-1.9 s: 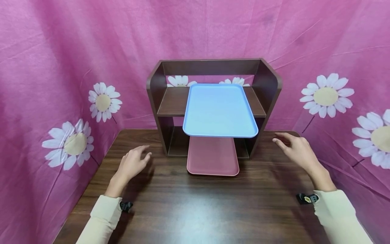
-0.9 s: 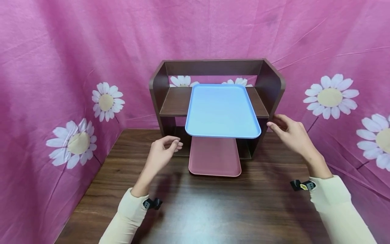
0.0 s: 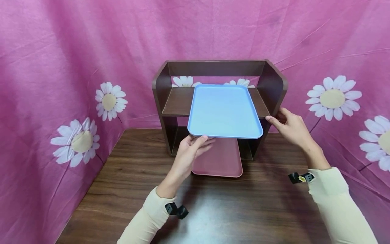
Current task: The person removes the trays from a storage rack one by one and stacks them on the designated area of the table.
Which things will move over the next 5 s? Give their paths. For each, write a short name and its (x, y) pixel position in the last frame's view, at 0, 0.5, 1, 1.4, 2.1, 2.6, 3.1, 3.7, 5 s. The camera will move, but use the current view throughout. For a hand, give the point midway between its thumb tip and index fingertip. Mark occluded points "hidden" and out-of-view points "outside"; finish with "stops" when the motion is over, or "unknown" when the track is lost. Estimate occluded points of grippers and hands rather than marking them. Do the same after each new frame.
blue plastic tray: (224, 110) (224, 110) (221, 110) (222, 109) (218, 109) (215, 108) (215, 108) (213, 110) (215, 127)
left hand: (211, 135) (214, 129) (212, 128) (212, 128) (211, 130) (203, 128) (195, 128) (182, 127) (166, 131)

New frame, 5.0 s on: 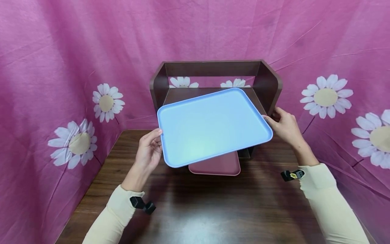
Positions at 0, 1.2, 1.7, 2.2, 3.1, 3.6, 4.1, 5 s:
blue plastic tray: (212, 126) (211, 152) (210, 166) (212, 182) (215, 200) (214, 205) (213, 208) (212, 210)
left hand: (164, 131) (163, 149) (164, 161) (168, 174) (176, 192) (176, 197) (175, 200) (175, 202)

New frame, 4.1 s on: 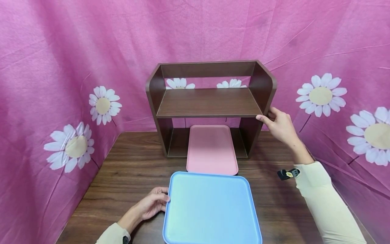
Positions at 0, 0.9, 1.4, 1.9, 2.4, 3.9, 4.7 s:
left hand: (173, 202) (173, 203) (172, 206) (171, 196) (176, 172) (194, 163) (196, 153)

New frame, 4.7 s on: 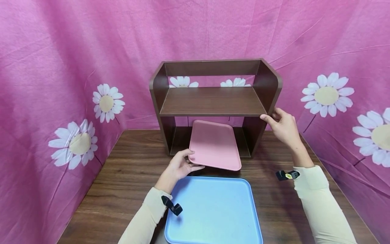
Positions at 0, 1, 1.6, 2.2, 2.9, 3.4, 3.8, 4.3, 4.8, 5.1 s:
pink plastic tray: (214, 144) (209, 142) (208, 142) (210, 140) (213, 141) (211, 142) (211, 145) (211, 149) (211, 156) (212, 159)
left hand: (199, 152) (200, 155) (197, 153) (193, 150) (186, 149) (180, 149) (178, 150) (173, 151) (170, 154) (170, 155)

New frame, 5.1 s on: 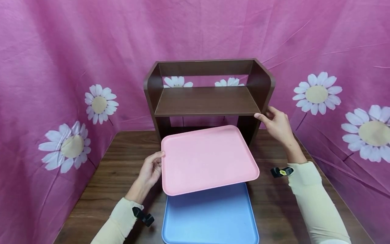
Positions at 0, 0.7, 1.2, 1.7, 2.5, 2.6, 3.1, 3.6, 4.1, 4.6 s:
pink plastic tray: (208, 159) (208, 169) (206, 176) (207, 185) (209, 199) (210, 200) (211, 203) (209, 206) stops
left hand: (166, 156) (166, 162) (165, 168) (165, 175) (172, 186) (173, 187) (173, 191) stops

